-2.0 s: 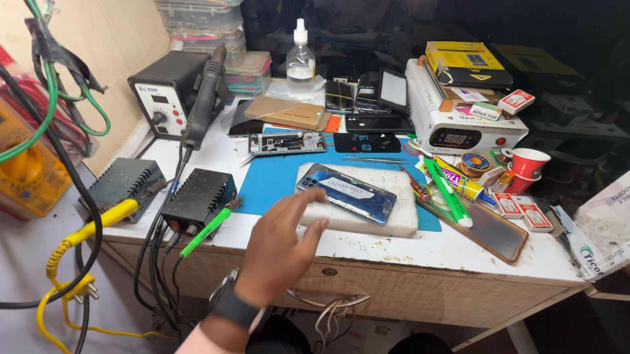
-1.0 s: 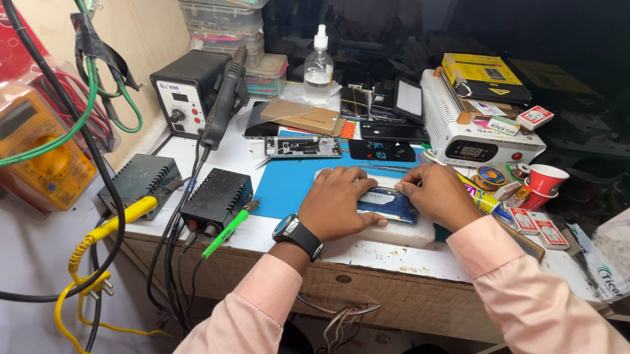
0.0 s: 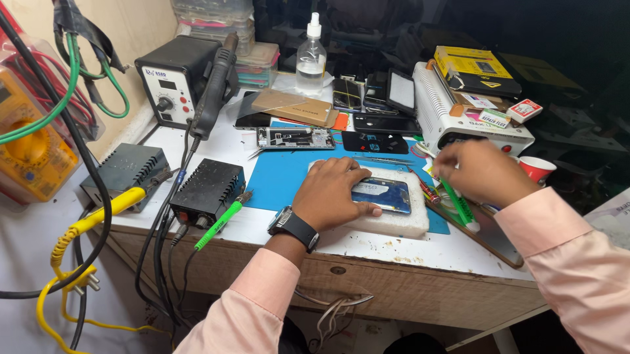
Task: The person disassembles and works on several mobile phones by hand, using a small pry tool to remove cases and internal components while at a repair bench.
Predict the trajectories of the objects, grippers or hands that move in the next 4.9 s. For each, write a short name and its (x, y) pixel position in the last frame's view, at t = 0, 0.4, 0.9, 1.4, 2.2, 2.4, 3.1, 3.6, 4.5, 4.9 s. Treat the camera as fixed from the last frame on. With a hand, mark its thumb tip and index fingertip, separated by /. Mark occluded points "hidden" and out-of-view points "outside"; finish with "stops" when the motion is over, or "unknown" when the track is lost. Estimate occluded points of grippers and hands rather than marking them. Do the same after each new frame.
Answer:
blue smartphone: (372, 193) (372, 194) (365, 188) (380, 155) stops
green utility knife: (457, 203) (457, 203) (457, 203) (457, 203) (455, 189) (480, 172) (446, 174) (438, 175) (435, 178) (435, 180)
flexible phone back cover: (372, 193) (372, 194) (364, 191) (380, 155) stops
left hand: (382, 215)/(367, 175) (381, 218)/(366, 175) (347, 171)/(319, 128) (380, 163)/(379, 152) (375, 166)/(377, 154) stops
right hand: (435, 171)/(437, 162) (403, 194)/(403, 170) (377, 205)/(380, 178) (378, 186)/(380, 168) (463, 207)/(474, 175) (471, 195)/(477, 175) (446, 187)/(445, 167) (436, 188)/(436, 168) stops

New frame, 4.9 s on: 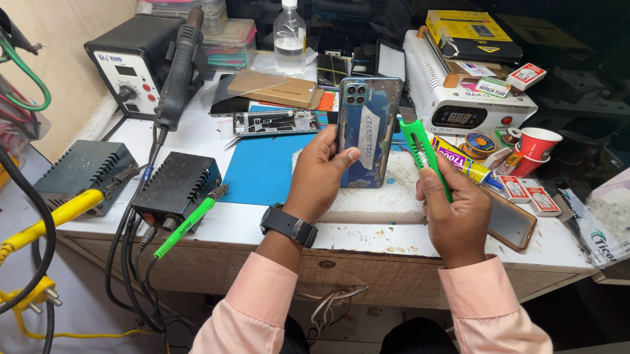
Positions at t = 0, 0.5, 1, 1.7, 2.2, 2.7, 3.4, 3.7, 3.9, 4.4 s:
blue smartphone: (369, 133) (367, 132) (367, 131) (370, 132) (362, 132) (356, 134) (346, 151) stops
green utility knife: (425, 159) (424, 178) (427, 195) (431, 214) (470, 154) (436, 146) (438, 181) (434, 178) (433, 178) (427, 183)
flexible phone back cover: (369, 133) (367, 132) (367, 131) (370, 132) (362, 132) (356, 134) (346, 151) stops
left hand: (358, 150)/(360, 135) (357, 149)/(361, 136) (357, 149)/(360, 135) (358, 150)/(360, 137) (353, 149)/(357, 130) (346, 145)/(350, 128) (346, 142)/(339, 115) stops
right hand: (423, 173)/(426, 149) (423, 192)/(426, 168) (428, 207)/(430, 186) (435, 226)/(434, 207) (466, 161)/(476, 124) (437, 171)/(440, 110) (409, 151)/(409, 136) (400, 151)/(409, 132) (399, 151)/(407, 132) (391, 152)/(402, 133)

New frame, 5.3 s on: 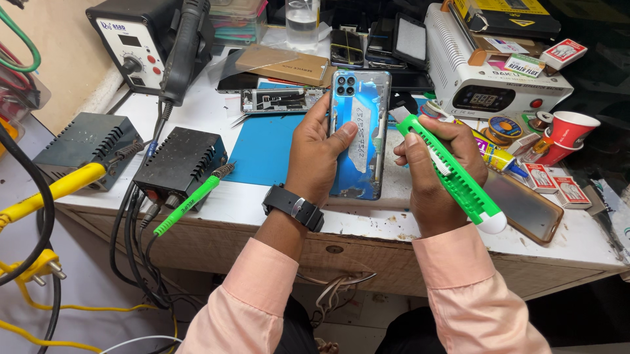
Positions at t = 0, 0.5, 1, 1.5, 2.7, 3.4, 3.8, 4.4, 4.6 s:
green utility knife: (450, 171) (453, 179) (447, 200) (457, 203) (463, 213) (467, 198) stops
left hand: (355, 124)/(344, 87) (354, 123)/(348, 88) (344, 114)/(341, 89) (347, 116)/(341, 87) (352, 116)/(349, 87) (353, 115)/(355, 90) (352, 117)/(353, 90) (347, 114)/(343, 89) (346, 112)/(341, 87)
right hand: (412, 136)/(421, 123) (415, 144)/(424, 131) (404, 166)/(410, 151) (412, 171)/(416, 157) (418, 180)/(423, 167) (425, 187)/(417, 169) (431, 187)/(420, 174) (424, 187)/(416, 171) (424, 183)/(418, 169)

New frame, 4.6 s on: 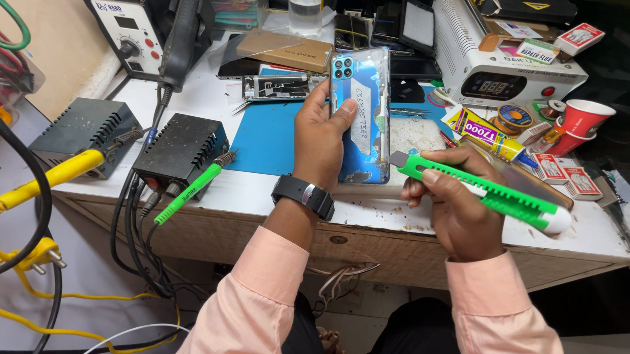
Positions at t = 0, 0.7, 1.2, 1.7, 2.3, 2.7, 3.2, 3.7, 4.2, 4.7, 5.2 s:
blue smartphone: (361, 115) (372, 124) (365, 120) (375, 125) (366, 120) (361, 115) (360, 117) (360, 117) (357, 115) (358, 116) (356, 105)
green utility knife: (481, 192) (482, 188) (485, 191) (479, 189) (476, 197) (477, 199) (473, 200) (469, 200) (545, 164) (501, 171) (518, 182)
flexible phone back cover: (361, 115) (370, 124) (365, 120) (372, 125) (366, 120) (361, 115) (360, 117) (360, 117) (357, 115) (358, 116) (356, 105)
left hand: (353, 101)/(348, 75) (363, 105)/(369, 84) (357, 103)/(354, 79) (365, 106)/(370, 83) (360, 102)/(356, 78) (356, 100)/(348, 80) (355, 101)/(345, 81) (356, 103)/(344, 83) (351, 100)/(339, 81) (354, 100)/(343, 77) (350, 96)/(331, 56)
right hand: (434, 175)/(427, 160) (439, 186)/(425, 170) (437, 183)/(426, 167) (433, 187)/(420, 172) (421, 185)/(412, 171) (416, 183)/(412, 172) (414, 181)/(407, 174) (415, 183)/(408, 177) (486, 150)/(496, 125) (494, 125)/(459, 110) (373, 130)/(369, 134)

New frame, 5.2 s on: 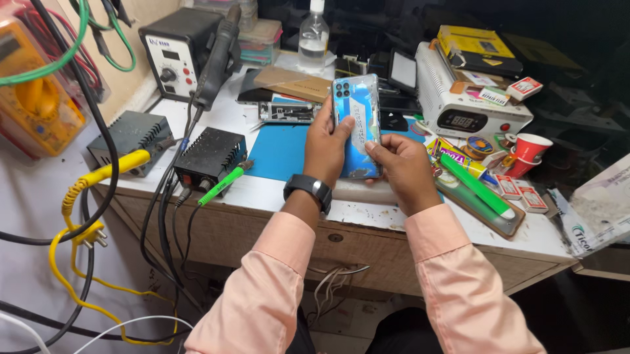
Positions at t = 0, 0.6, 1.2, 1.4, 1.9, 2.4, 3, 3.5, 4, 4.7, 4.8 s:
blue smartphone: (357, 127) (385, 115) (390, 117) (389, 122) (388, 115) (387, 116) (383, 113) (389, 113) (399, 113) (407, 117) (407, 116)
flexible phone back cover: (357, 127) (380, 115) hidden hidden hidden hidden hidden hidden hidden hidden hidden
left hand: (353, 120)/(339, 90) (389, 168)/(370, 103) (385, 172)/(382, 112) (378, 172)/(383, 112) (383, 166)/(383, 106) (376, 166)/(380, 109) (372, 163)/(377, 109) (367, 162)/(379, 115) (376, 153)/(392, 124) (371, 155)/(384, 133) (375, 160)/(389, 135)
right hand: (370, 146)/(367, 150) (389, 140)/(384, 126) (388, 140)/(393, 110) (387, 139)/(392, 111) (383, 141)/(391, 112) (384, 139)/(391, 111) (375, 143)/(389, 114) (371, 152)/(393, 112) (382, 149)/(407, 111) stops

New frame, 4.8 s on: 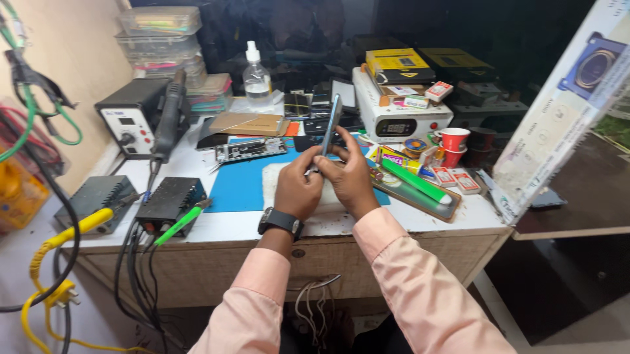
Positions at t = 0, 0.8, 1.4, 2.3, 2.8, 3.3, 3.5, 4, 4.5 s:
flexible phone back cover: hidden (321, 140) (319, 143) (312, 148) (308, 142) (303, 140) stops
left hand: (312, 170)/(319, 147) (312, 163)/(317, 151) (309, 161)/(314, 158) (300, 152)/(305, 149) (293, 148)/(296, 145) (287, 147)/(288, 144) (285, 144)/(286, 141) (281, 148)/(283, 145) (277, 146)/(281, 142)
right hand: (318, 159)/(334, 127) (316, 157)/(327, 128) (317, 158)/(331, 129) (319, 160)/(327, 129) (317, 158)/(323, 130) (324, 154)/(334, 127) (325, 153)/(329, 128) (331, 161)/(330, 134) (334, 160)/(332, 131)

